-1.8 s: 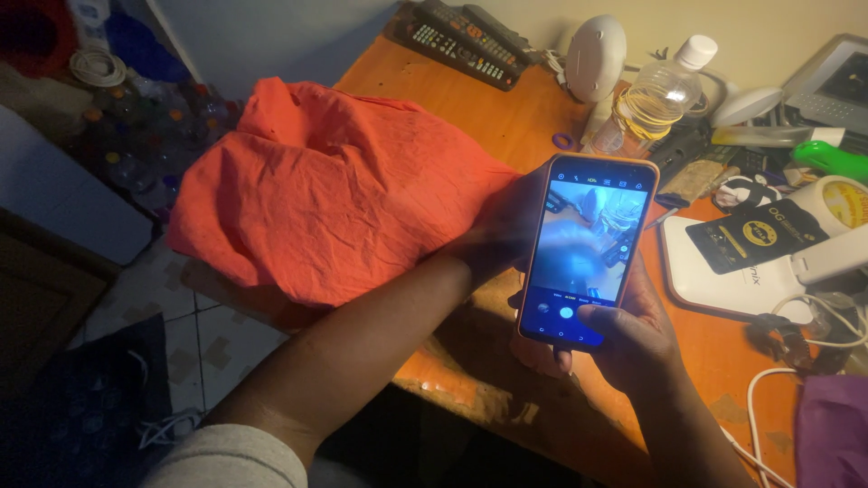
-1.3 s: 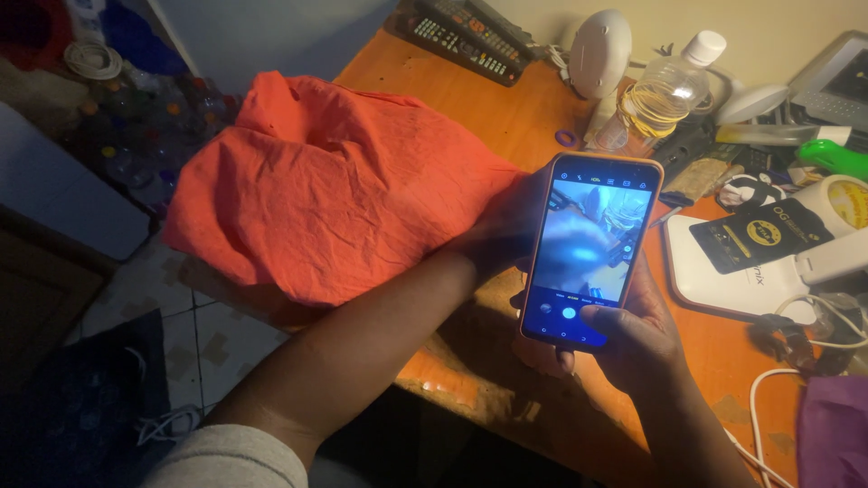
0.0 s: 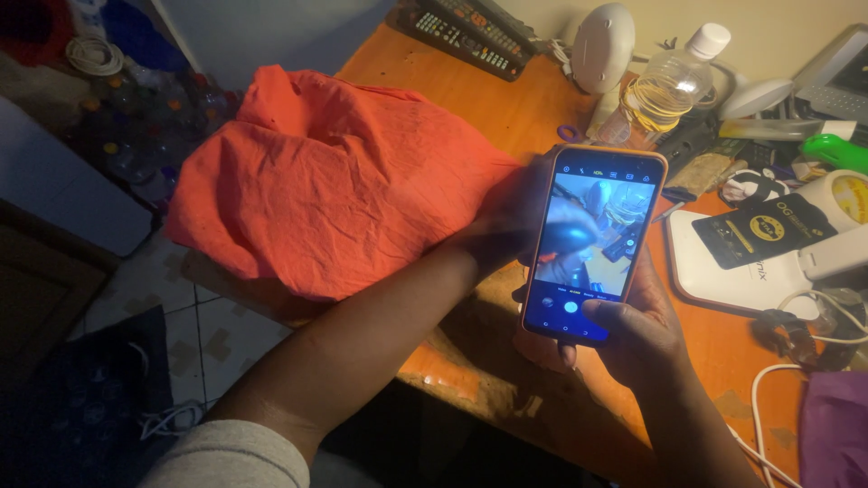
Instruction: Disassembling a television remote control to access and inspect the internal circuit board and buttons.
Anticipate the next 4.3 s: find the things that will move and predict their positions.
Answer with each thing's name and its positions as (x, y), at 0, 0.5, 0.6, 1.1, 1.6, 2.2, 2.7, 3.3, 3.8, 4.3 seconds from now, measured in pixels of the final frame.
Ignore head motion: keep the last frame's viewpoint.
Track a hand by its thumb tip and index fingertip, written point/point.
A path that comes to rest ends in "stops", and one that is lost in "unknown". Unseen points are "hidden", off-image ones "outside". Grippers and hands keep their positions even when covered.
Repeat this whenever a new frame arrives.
smartphone in orange case: (593, 245) (592, 245) (593, 245) (594, 245) (594, 245) (553, 264) (556, 292) (542, 266) (547, 278) (547, 278)
black remote control with round dial: hidden hidden hidden hidden (564, 138) (558, 114) (509, 101) (525, 150) (625, 178) (566, 118)
pair of silver and gold batteries: hidden hidden hidden hidden hidden hidden (561, 109) (547, 192) (560, 139) (574, 86)
left hand: (593, 234)/(587, 223) (592, 222)/(585, 211) (590, 217)/(582, 221) (598, 234)/(594, 222) (598, 202)/(589, 171) (591, 121)/(578, 100) (475, 83)/(484, 63) (520, 81)/(523, 95) (617, 221)/(611, 84) (617, 201)/(627, 155)
right hand: (585, 309)/(592, 224) (584, 309)/(589, 223) (584, 308)/(590, 225) (587, 307)/(592, 224) (586, 309)/(589, 226) (573, 304)/(557, 250) (596, 275)/(564, 264) (571, 272)/(569, 249) (670, 234)/(642, 222) (781, 208)/(668, 193)

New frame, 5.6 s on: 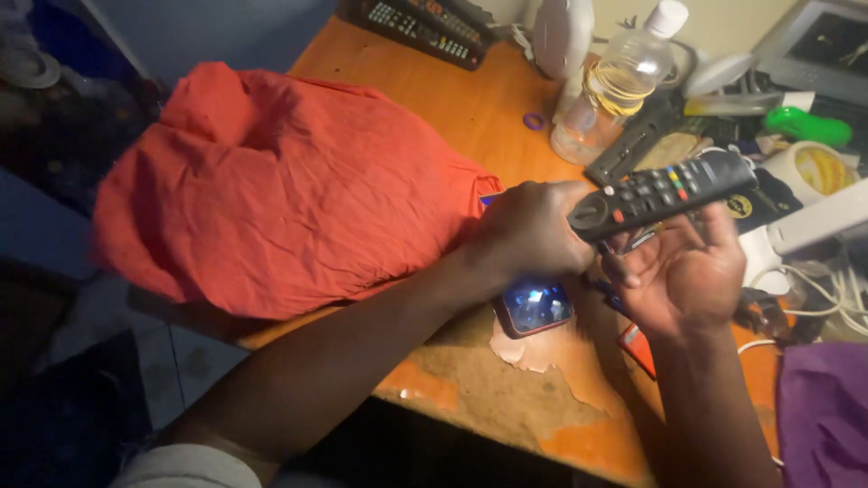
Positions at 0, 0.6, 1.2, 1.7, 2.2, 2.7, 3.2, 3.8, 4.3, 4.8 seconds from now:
black remote control with round dial: (660, 194) (643, 190) (646, 213) (630, 152) (630, 136) (606, 177) (626, 195) (573, 165) (574, 166) (559, 174)
pair of silver and gold batteries: (637, 240) (701, 228) (717, 235) (673, 237) (618, 263) (613, 271) stops
left hand: (587, 241)/(587, 225) (637, 223)/(613, 254) (643, 252)/(611, 284) (622, 197)/(618, 203) (608, 181)/(617, 173) (580, 144)/(576, 235) (575, 159)/(581, 170) (552, 114)/(557, 148) (555, 113)/(556, 153) (568, 142)/(552, 141)
right hand: (703, 185)/(633, 189) (673, 197)/(706, 184) (678, 209)/(713, 210) (637, 222)/(649, 225) (617, 276)/(610, 270) (668, 211)/(677, 188) (688, 218)/(687, 184) (657, 225)/(621, 192) (659, 238)/(626, 202) (601, 270)/(596, 226)

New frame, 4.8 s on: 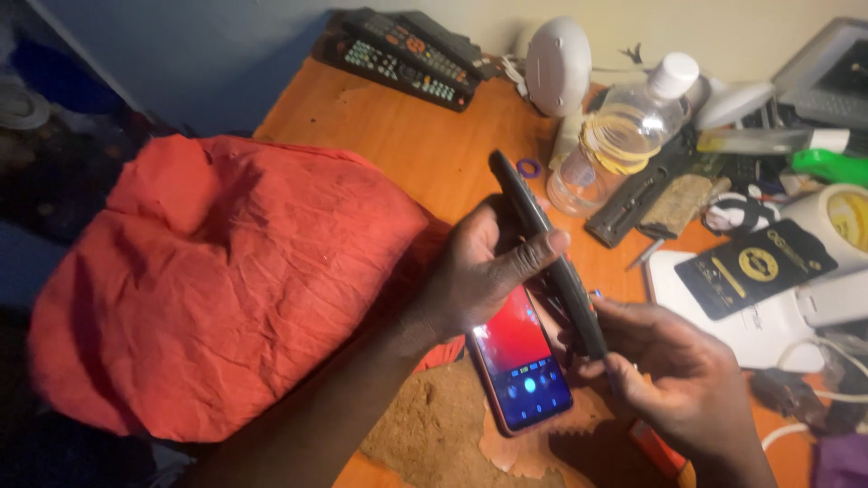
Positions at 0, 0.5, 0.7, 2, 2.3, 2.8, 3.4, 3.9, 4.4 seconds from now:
black remote control with round dial: (552, 260) (576, 299) (578, 291) (605, 315) (610, 320) (606, 323) (611, 336) (637, 341) (616, 339)
left hand: (558, 238)/(541, 226) (595, 294)/(587, 263) (600, 313)/(592, 258) (580, 343)/(634, 274) (588, 359)/(636, 281) (604, 375)/(635, 290) (621, 387)/(651, 303) (657, 395)/(676, 313) (649, 377)/(666, 316)
right hand: (603, 369)/(597, 310) (594, 345)/(605, 344) (594, 356)/(598, 337) (685, 359)/(682, 300) (685, 355)/(675, 301) (684, 342)/(671, 297) (679, 342)/(668, 301) (709, 338)/(690, 296) (680, 334)/(678, 297)

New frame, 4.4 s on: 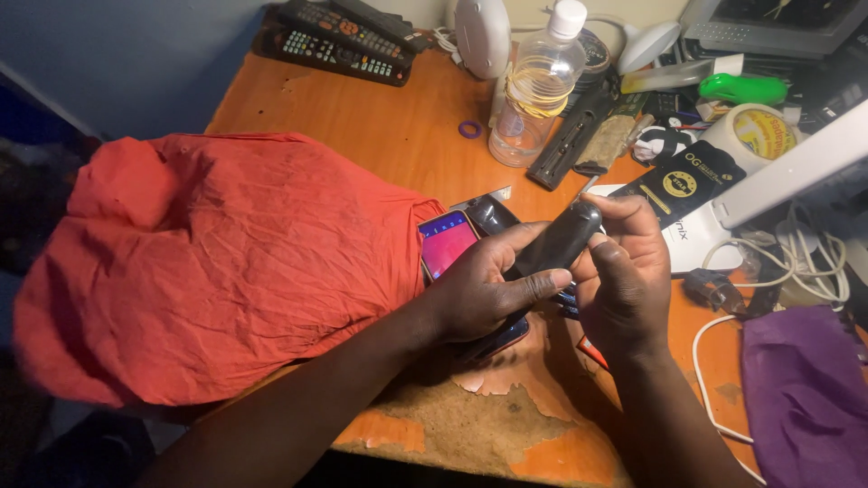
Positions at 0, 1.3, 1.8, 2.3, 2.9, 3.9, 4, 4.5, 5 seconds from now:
black remote control with round dial: (545, 255) (521, 303) (513, 291) (505, 294) (485, 297) (482, 295) (481, 296) (483, 282) (486, 289)
left hand: (570, 278)/(582, 227) (555, 251)/(563, 256) (546, 233)/(554, 242) (542, 236)/(547, 253) (538, 233)/(539, 249) (528, 234)/(533, 262) (527, 236)/(532, 263) (524, 252)/(529, 257) (528, 238)/(523, 270)
right hand: (595, 240)/(594, 212) (562, 243)/(585, 213) (555, 245)/(582, 207) (548, 247)/(574, 209) (546, 243)/(571, 214) (544, 243)/(559, 223) (541, 244)/(554, 228) (538, 247)/(558, 231) (559, 242)/(589, 219)

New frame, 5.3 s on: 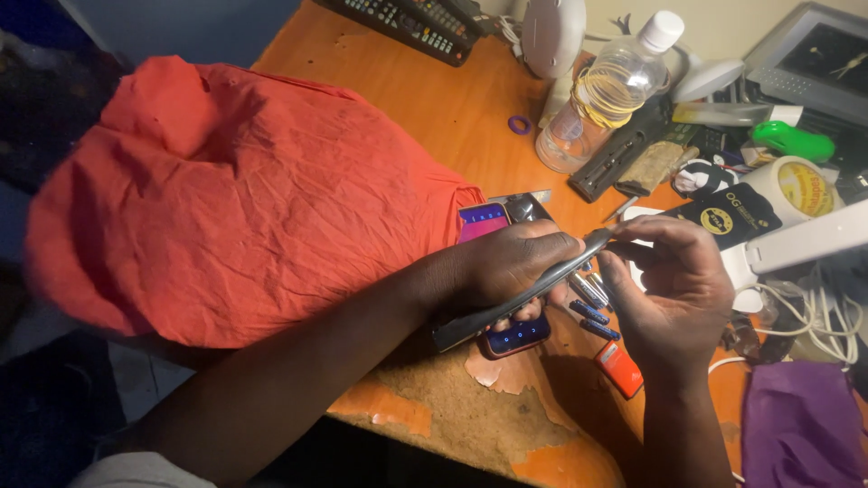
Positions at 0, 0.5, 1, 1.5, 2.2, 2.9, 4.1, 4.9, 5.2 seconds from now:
black remote control with round dial: (523, 293) (514, 311) (513, 319) (523, 320) (512, 299) (493, 237) (573, 218) (632, 224) (601, 174)
thin metal prying tool: hidden hidden hidden hidden hidden hidden hidden (662, 314) (617, 328)
left hand: (582, 241)/(574, 266) (586, 254)/(569, 273) (582, 257)/(574, 282) (591, 256)/(573, 289) (570, 191)/(573, 235) (543, 162)/(547, 162) (578, 233)/(603, 206) (533, 160)/(570, 141) (600, 206)/(616, 129)
right hand: (604, 251)/(633, 235) (592, 247)/(606, 242) (605, 258)/(597, 264) (605, 246)/(598, 263) (709, 256)/(712, 244) (637, 231)/(644, 207) (738, 221)/(742, 184) (721, 227)/(695, 217) (704, 225)/(690, 251)

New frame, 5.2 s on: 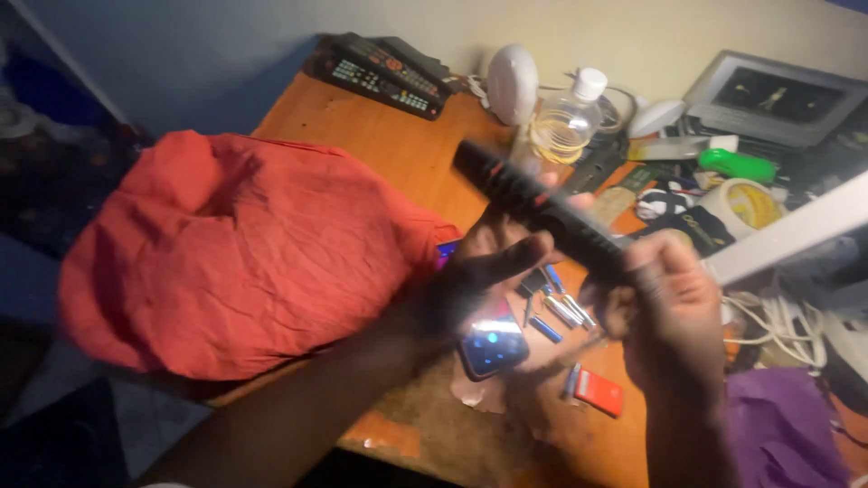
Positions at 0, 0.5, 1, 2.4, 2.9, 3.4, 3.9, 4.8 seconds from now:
black remote control with round dial: (545, 213) (436, 158) (455, 172) (467, 170) (473, 164) (471, 167) (468, 166) (478, 165)
thin metal prying tool: (576, 346) (525, 276) (521, 278) (513, 274) (511, 275) (508, 273) (510, 272) (514, 264)
left hand: (540, 241)/(554, 176) (399, 111)/(458, 122) (412, 139)/(473, 156) (426, 144)/(492, 179) (433, 136)/(497, 182) (433, 139)/(496, 186) (426, 142)/(493, 182) (449, 150)/(498, 175)
right hand: (636, 250)/(631, 273) (534, 280)/(526, 284) (525, 287)/(508, 268) (515, 271)/(482, 277) (510, 272)/(480, 282) (510, 275)/(486, 287) (510, 276)/(489, 284) (512, 265)/(502, 255)

